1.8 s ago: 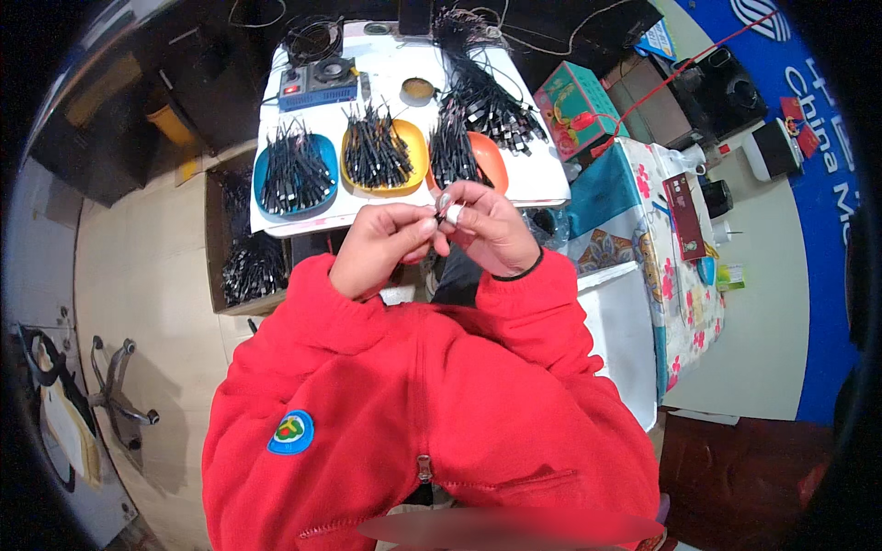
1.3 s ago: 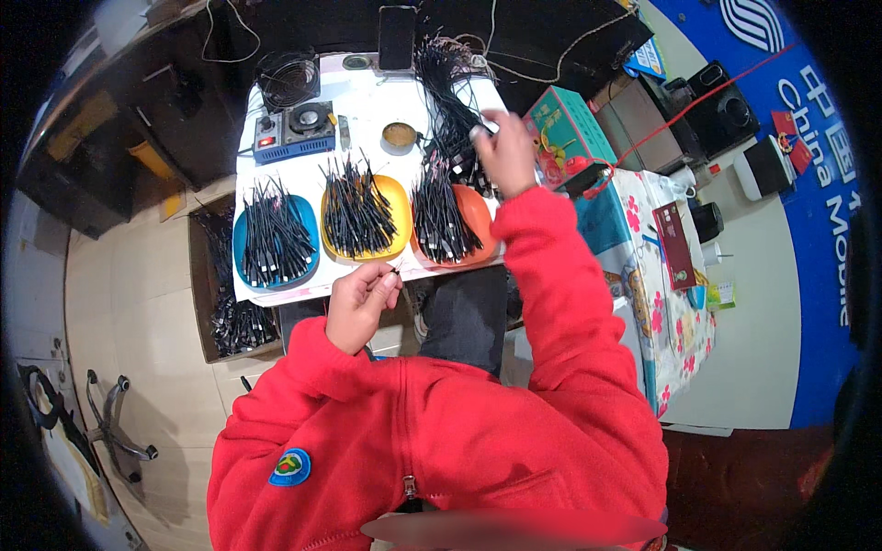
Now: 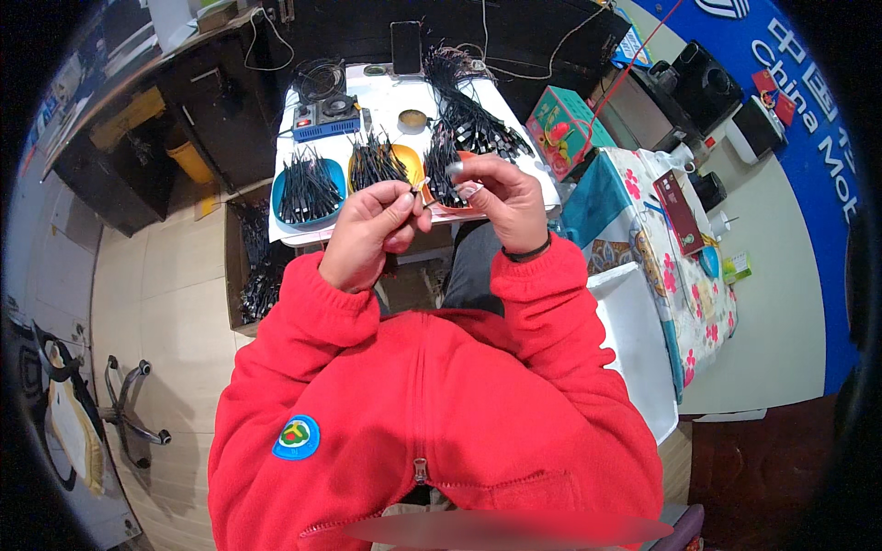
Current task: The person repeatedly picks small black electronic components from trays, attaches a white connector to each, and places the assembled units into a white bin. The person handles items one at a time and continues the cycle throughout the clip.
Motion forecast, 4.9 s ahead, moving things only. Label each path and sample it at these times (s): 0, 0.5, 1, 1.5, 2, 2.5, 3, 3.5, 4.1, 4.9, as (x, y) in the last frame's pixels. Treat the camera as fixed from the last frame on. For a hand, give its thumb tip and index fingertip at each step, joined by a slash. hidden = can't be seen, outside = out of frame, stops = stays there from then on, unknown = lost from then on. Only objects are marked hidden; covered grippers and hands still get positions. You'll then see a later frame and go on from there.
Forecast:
black cable bundle: (416, 197) (441, 230) (445, 224) (453, 230) (453, 240) (460, 257) stops
left hand: (407, 193)/(417, 206) (430, 210)/(440, 219) (436, 226)/(447, 238) (444, 233)/(446, 229) (446, 241)/(457, 251) (454, 264)/(466, 268) (448, 257)/(460, 261) (450, 259)/(458, 268) stops
right hand: (463, 188)/(458, 172) (484, 223)/(480, 211) (470, 229)/(466, 210) (462, 228)/(470, 225) (476, 233)/(464, 226) (474, 240)/(460, 229) (480, 241)/(465, 235) (474, 246)/(463, 237) (468, 244)/(456, 233) (464, 248)/(465, 214)

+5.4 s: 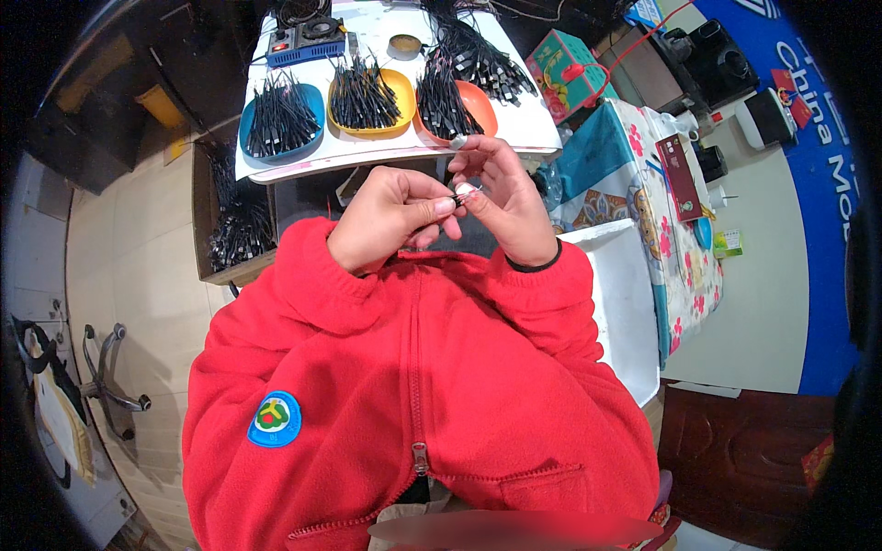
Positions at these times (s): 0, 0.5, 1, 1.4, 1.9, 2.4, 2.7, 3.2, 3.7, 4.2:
black cable bundle: (459, 200) (454, 203) (451, 215) (459, 212) (455, 208) (458, 216) (456, 215) (455, 222) (451, 226) (444, 229)
left hand: (451, 202)/(460, 210) (447, 208)/(451, 217) (443, 218)/(445, 231) (451, 223)/(451, 215) (446, 221)/(448, 210) (448, 223)/(455, 224) (444, 224)/(451, 214) (444, 228)/(452, 226) (439, 234)/(447, 229) (435, 233)/(446, 227)
right hand: (461, 192)/(463, 149) (473, 182)/(479, 191) (473, 221)/(472, 203) (472, 215)/(467, 211) (471, 212)/(477, 200) (472, 223)/(481, 205) (463, 215)/(468, 205) (474, 223)/(478, 209) (482, 223)/(474, 205) (502, 217)/(501, 203)

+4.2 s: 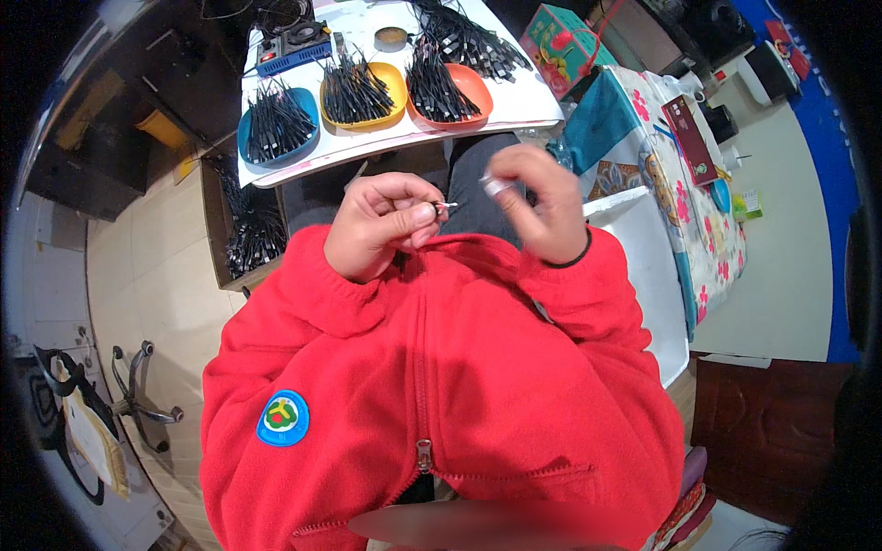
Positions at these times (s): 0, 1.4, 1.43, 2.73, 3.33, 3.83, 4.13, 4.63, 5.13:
black cable bundle: (438, 208) (442, 214) (442, 215) (447, 213) (449, 227) (450, 225) (442, 198) (333, 91) (351, 128)
left hand: (429, 213)/(440, 206) (429, 212)/(441, 211) (429, 212)/(441, 210) (440, 213)/(445, 212) (434, 222)/(448, 220) (438, 230)/(453, 222) (429, 205)/(443, 194) (385, 21)/(382, 25) (385, 39)/(390, 36)
right hand: (499, 190)/(496, 176) (476, 216)/(481, 196) (475, 214)/(479, 195) (476, 216)/(475, 206) (476, 221)/(478, 203) (463, 232)/(467, 212) (452, 203)/(457, 190) (379, 146)/(328, 178) (372, 135)/(331, 172)

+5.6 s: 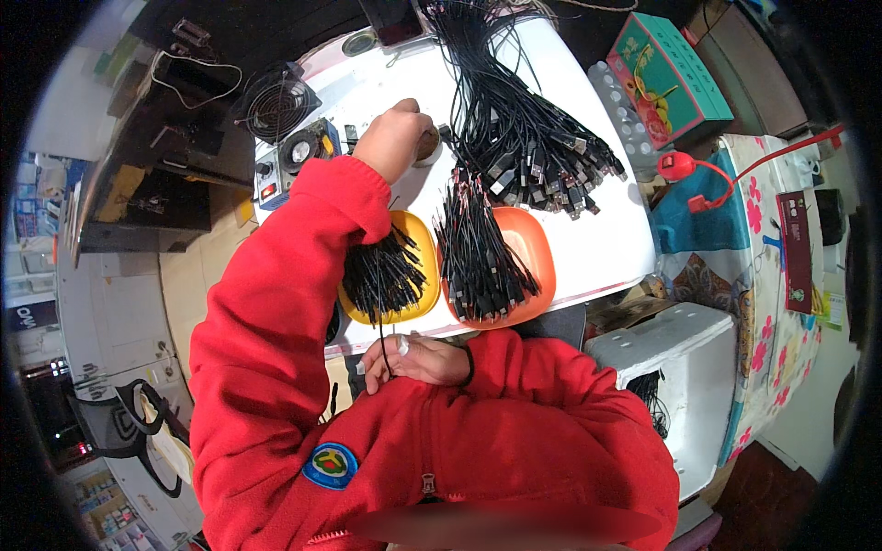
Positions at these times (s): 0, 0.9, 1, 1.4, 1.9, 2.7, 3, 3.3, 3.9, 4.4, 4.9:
black cable bundle: (379, 314) (323, 353) (322, 354) (324, 349) (327, 347) (360, 408) (592, 484) (715, 431) hidden hidden hidden
left hand: (417, 137)/(422, 133) (282, 160)/(281, 152) (282, 157)/(282, 150) (290, 154)/(289, 148) (289, 152)/(289, 149) (343, 388)/(340, 367) (454, 484)/(470, 417) (388, 377)/(391, 338) (291, 307)/(286, 303) (295, 270)/(287, 279) (278, 277)/(276, 283)
right hand: (395, 345)/(366, 370) (355, 375)/(332, 394) (350, 377)/(329, 397) (352, 373)/(331, 395) (353, 371)/(333, 394) (395, 422)/(387, 369) (586, 493)/(584, 470) (693, 463)/(694, 454) (613, 373)/(619, 367) (413, 249)/(424, 240) (416, 242)/(427, 236)

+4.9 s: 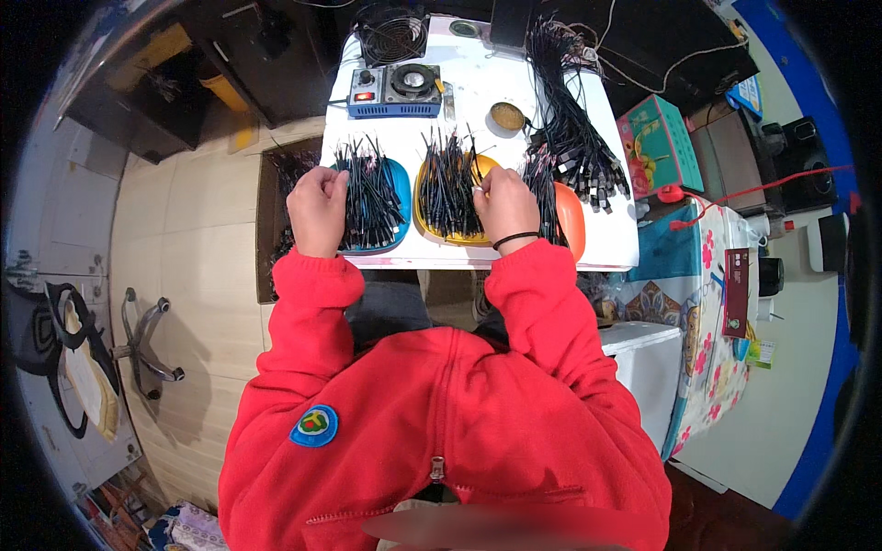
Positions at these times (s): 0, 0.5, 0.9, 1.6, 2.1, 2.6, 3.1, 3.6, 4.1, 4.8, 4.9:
short black cable: (340, 174) (356, 178) (440, 281) (480, 266) (485, 290) (487, 284) (483, 261) (483, 238) (515, 254) (524, 273) (524, 277)
short black cable: (475, 165) (496, 189) (465, 258) hidden hidden hidden hidden hidden hidden hidden hidden
short black cable: hidden hidden hidden hidden hidden hidden hidden (562, 226) (514, 274) hidden hidden
left hand: (343, 173)/(334, 180) (356, 172)/(368, 165) (448, 244)/(460, 233) (472, 270)/(482, 261) (472, 293)/(486, 293) (476, 286)/(488, 276) (479, 268)/(487, 263) (481, 242)/(491, 239) (512, 257)/(524, 251) (514, 274)/(524, 274) (514, 279)/(526, 281)
right hand: (480, 190)/(491, 188) (489, 204)/(493, 198) (459, 285)/(459, 277) (495, 271)/(497, 257) (497, 287)/(495, 268) (503, 277)/(495, 263) (538, 234)/(534, 221) (565, 239)/(569, 238) (521, 293)/(520, 284) (541, 280)/(539, 269) (540, 279)/(535, 267)

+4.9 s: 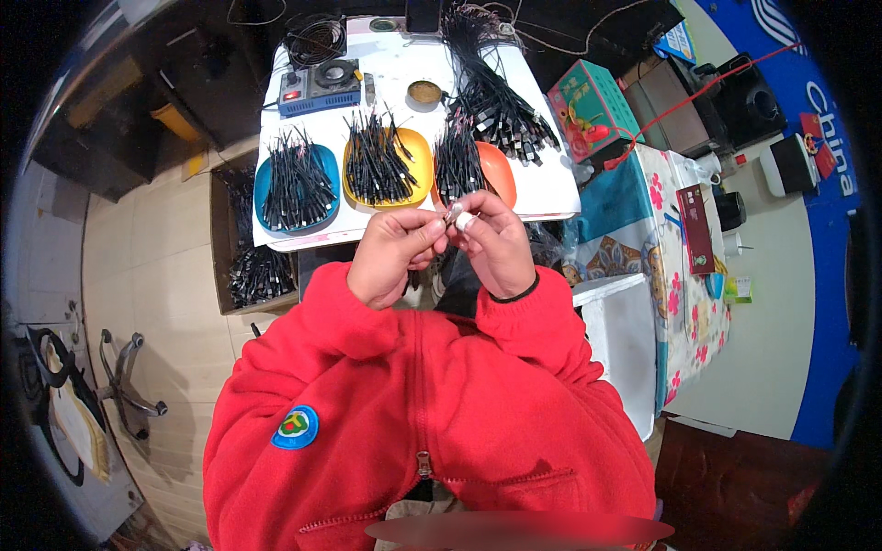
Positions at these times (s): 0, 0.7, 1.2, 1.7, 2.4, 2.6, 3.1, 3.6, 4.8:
short black cable: (448, 222) (430, 216) (413, 205) (418, 210) (412, 209) (412, 210) (420, 208) (429, 121) (436, 251)
long black USB cable: hidden (484, 67) (506, 40) (478, 63) (487, 63) (491, 62) (514, 66) (444, 245) (438, 313)
left hand: (438, 225)/(451, 227) (427, 221)/(436, 229) (413, 211)/(421, 217) (417, 217)/(427, 223) (410, 216)/(420, 220) (411, 217)/(421, 221) (419, 211)/(431, 218) (435, 135)/(454, 137) (431, 259)/(449, 255)
right hand: (464, 220)/(458, 211) (490, 74)/(498, 81) (513, 46)/(519, 55) (473, 78)/(492, 76) (496, 84)/(495, 84) (503, 84)/(502, 84) (544, 71)/(550, 76) (458, 290)/(466, 285) (460, 252)/(457, 249)

